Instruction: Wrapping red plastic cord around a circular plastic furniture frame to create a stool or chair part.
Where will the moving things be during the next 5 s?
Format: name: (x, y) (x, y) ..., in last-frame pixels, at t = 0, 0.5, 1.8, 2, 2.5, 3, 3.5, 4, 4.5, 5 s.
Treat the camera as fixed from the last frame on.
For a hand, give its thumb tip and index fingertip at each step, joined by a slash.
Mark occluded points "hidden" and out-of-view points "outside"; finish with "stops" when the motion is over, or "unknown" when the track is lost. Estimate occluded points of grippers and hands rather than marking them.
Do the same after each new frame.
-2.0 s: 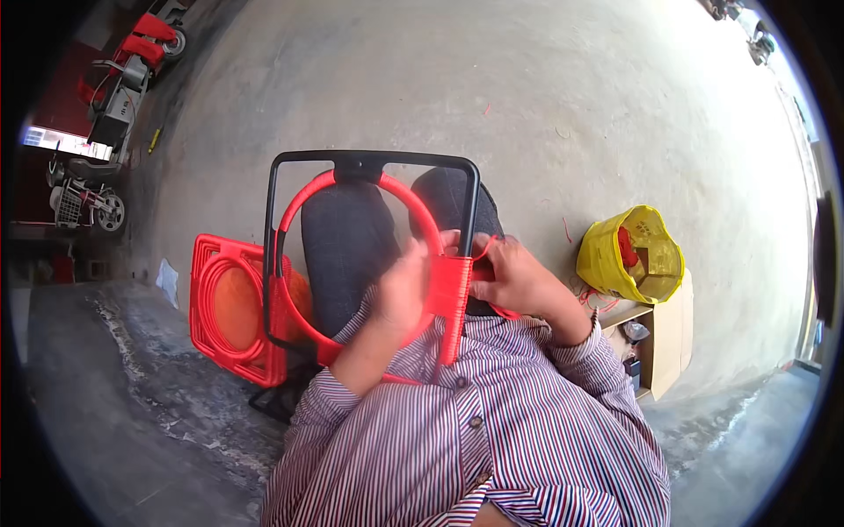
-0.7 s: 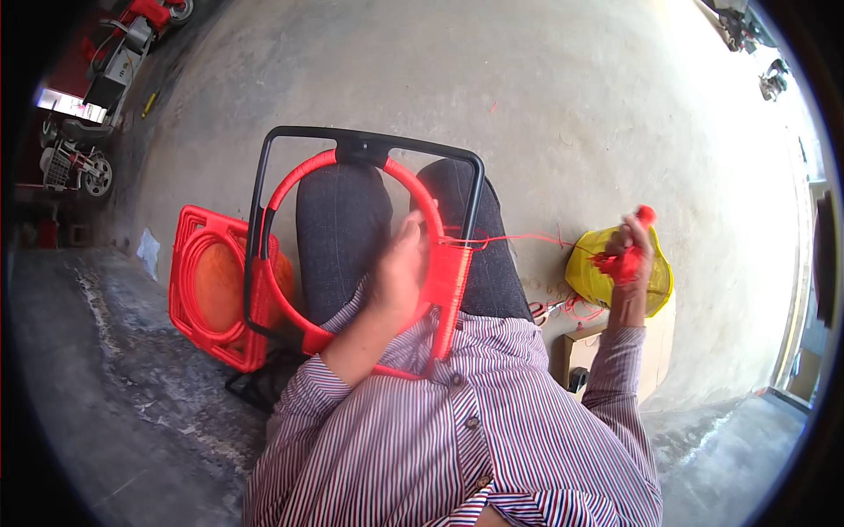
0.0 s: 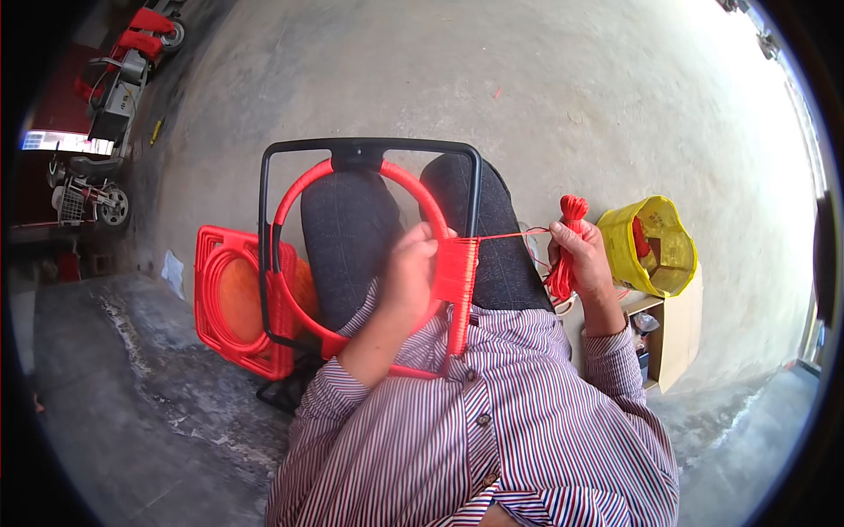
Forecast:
bundle of red plastic cord: (567, 248) (551, 270) (663, 262) (580, 242) (577, 257) (597, 273) (566, 338) (571, 258) (476, 222) (456, 198)
left hand: (434, 246)/(449, 233) (436, 250)/(452, 237) (427, 237)/(441, 219) (434, 233)/(453, 224) (433, 232)/(445, 228) (442, 234)/(456, 232) (463, 248)/(469, 232) (461, 230)/(470, 239) (468, 244)/(472, 250) (463, 237)/(478, 244)
right hand: (552, 223)/(557, 241) (534, 258)/(538, 261) (693, 238)/(681, 217) (571, 217)/(571, 205) (564, 241)/(563, 227) (588, 263)/(588, 246) (553, 347)/(560, 324) (586, 244)/(571, 220) (478, 218)/(487, 141) (442, 190)/(447, 163)

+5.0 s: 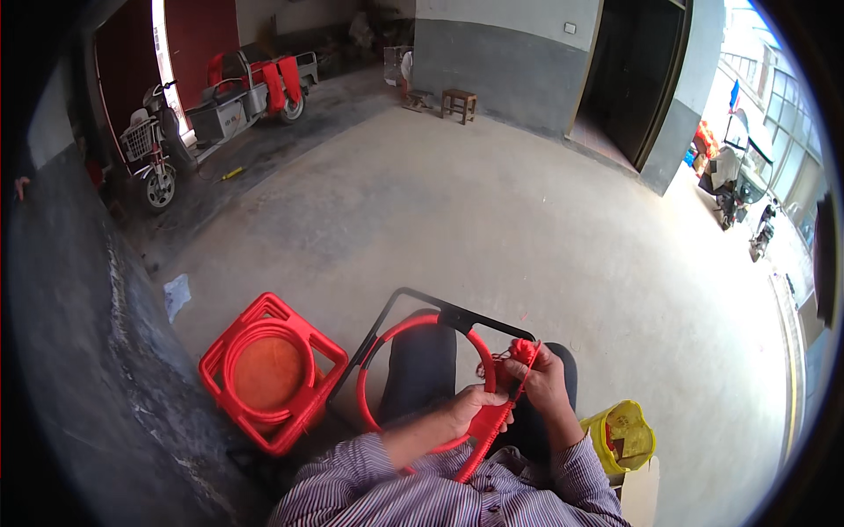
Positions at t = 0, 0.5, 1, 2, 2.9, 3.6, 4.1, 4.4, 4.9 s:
bundle of red plastic cord: (516, 365) (560, 440) (559, 464) (513, 360) (649, 426) (539, 438) (569, 432) (517, 443) (505, 365)
left hand: (507, 392)/(512, 400) (490, 393)/(494, 397) (478, 377)/(485, 381) (474, 378)/(477, 364) (489, 389)/(487, 395) (492, 385)/(492, 392) (491, 387)/(486, 395) (495, 388)/(489, 395) (500, 393)/(497, 399)
right hand: (510, 359)/(516, 344) (563, 426)/(556, 415) (557, 448)/(557, 448) (506, 371)/(519, 345) (668, 405)/(663, 398) (525, 439)/(532, 434) (567, 423)/(570, 416) (523, 438)/(514, 420) (502, 375)/(520, 333)

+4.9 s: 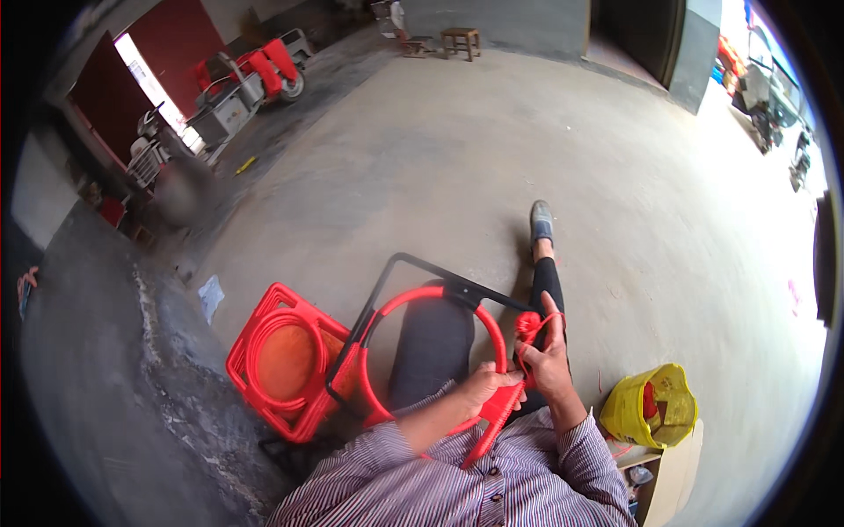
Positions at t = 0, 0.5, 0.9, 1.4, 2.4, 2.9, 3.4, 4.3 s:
bundle of red plastic cord: (527, 337) (556, 359) (662, 416) (546, 407) (525, 344) (522, 342) (625, 428) (575, 433)
left hand: (522, 371)/(520, 377) (531, 369)/(528, 377) (512, 365)/(505, 372) (512, 368)/(504, 372) (495, 363)/(494, 329) (495, 355)/(515, 358) (514, 370)/(515, 375) (517, 364)/(516, 371)
right hand: (523, 351)/(544, 298) (570, 366)/(575, 355) (688, 385)/(681, 399) (535, 396)/(534, 403) (519, 350)/(526, 330) (527, 377)/(527, 370) (646, 424)/(644, 403) (571, 425)/(574, 417)

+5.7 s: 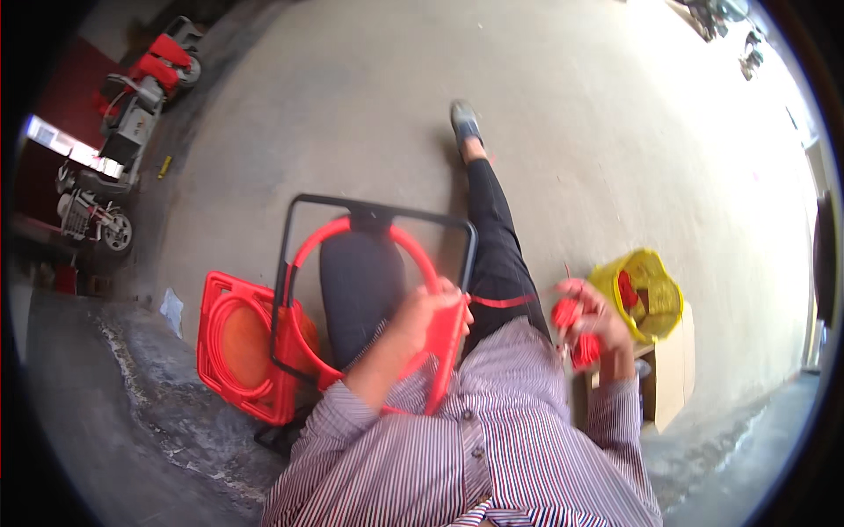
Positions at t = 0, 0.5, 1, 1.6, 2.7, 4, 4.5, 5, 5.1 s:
bundle of red plastic cord: (576, 329) (518, 361) (475, 244) (520, 309) (465, 256) (661, 323) (519, 316) (529, 326) (489, 346)
left hand: (459, 290)/(457, 298) (465, 289)/(463, 297) (474, 286)/(474, 294) (468, 290)/(467, 296) (429, 286)/(414, 249) (453, 289)/(454, 296) (455, 285)/(454, 292) (448, 286)/(443, 292) (449, 291)/(445, 300)
right hand: (571, 326)/(561, 291) (514, 355)/(498, 339) (471, 262)/(475, 197) (529, 303)/(528, 290) (479, 264)/(477, 252) (674, 292)/(667, 283) (496, 310)/(501, 298) (536, 322)/(519, 300) (478, 341)/(460, 309)

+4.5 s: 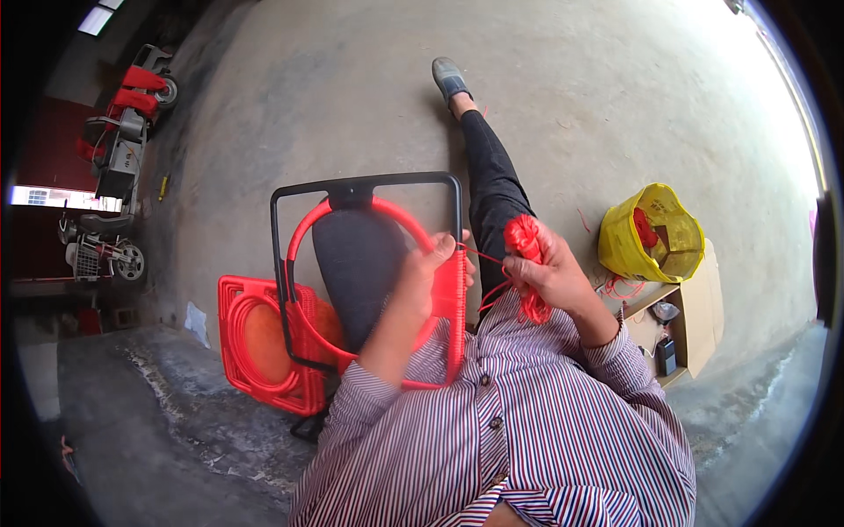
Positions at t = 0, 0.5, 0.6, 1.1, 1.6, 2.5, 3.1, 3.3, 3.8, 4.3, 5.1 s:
bundle of red plastic cord: (527, 266) (540, 276) (501, 302) (450, 208) (616, 263) (480, 230) (442, 210) (502, 229) (593, 249) (499, 262) (690, 238)
left hand: (455, 243)/(456, 250) (448, 245)/(445, 252) (450, 250)/(447, 260) (460, 253)/(462, 259) (445, 248)/(446, 255) (426, 248)/(405, 206) (422, 230)/(457, 229) (434, 241)/(450, 238) (459, 246)/(467, 255) (450, 240)/(460, 246) (456, 243)/(458, 251)
right hand: (502, 263)/(506, 250) (546, 271)/(525, 249) (489, 299)/(465, 267) (447, 222)/(440, 210) (638, 225)/(615, 225) (454, 215)/(456, 202) (478, 246)/(476, 226) (518, 237)/(510, 215) (585, 227)/(577, 211) (477, 255)/(483, 242) (707, 211)/(701, 206)

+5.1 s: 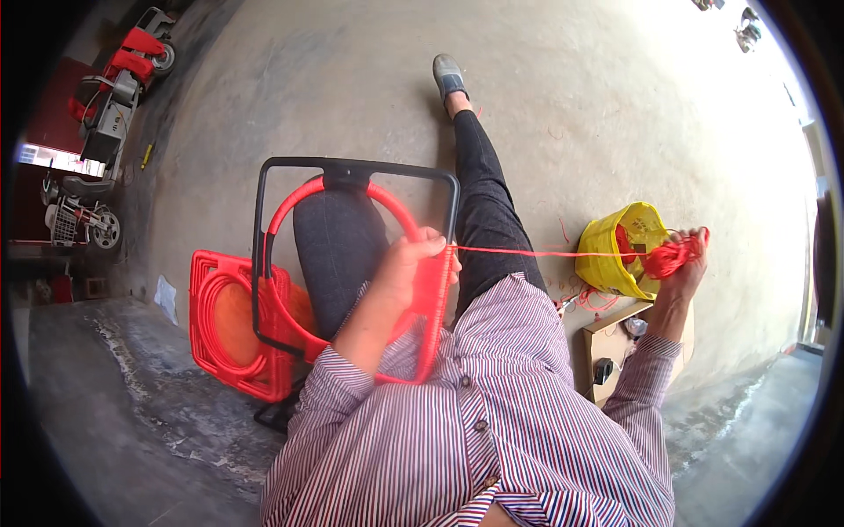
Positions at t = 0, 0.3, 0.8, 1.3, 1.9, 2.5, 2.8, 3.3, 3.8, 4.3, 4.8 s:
bundle of red plastic cord: (674, 256) (494, 306) (466, 195) (624, 281) (564, 271) (509, 248) (460, 213) (421, 202) (615, 301) (489, 258) (587, 251)
left hand: (444, 238)/(444, 246) (440, 243)/(438, 247) (446, 246)/(450, 251) (433, 238)/(436, 244) (420, 223)/(442, 231) (433, 243)/(431, 244) (413, 233)/(403, 207) (398, 217)/(442, 223) (445, 241)/(451, 248) (449, 241)/(452, 251) (441, 237)/(440, 246)
right hand: (693, 232)/(688, 227) (483, 303)/(462, 273) (460, 197)/(460, 177) (642, 250)/(627, 256) (551, 262)/(549, 250) (494, 233)/(495, 233) (459, 218)/(454, 195) (462, 241)/(467, 213) (658, 251)/(644, 250) (478, 255)/(481, 245) (584, 224)/(585, 217)

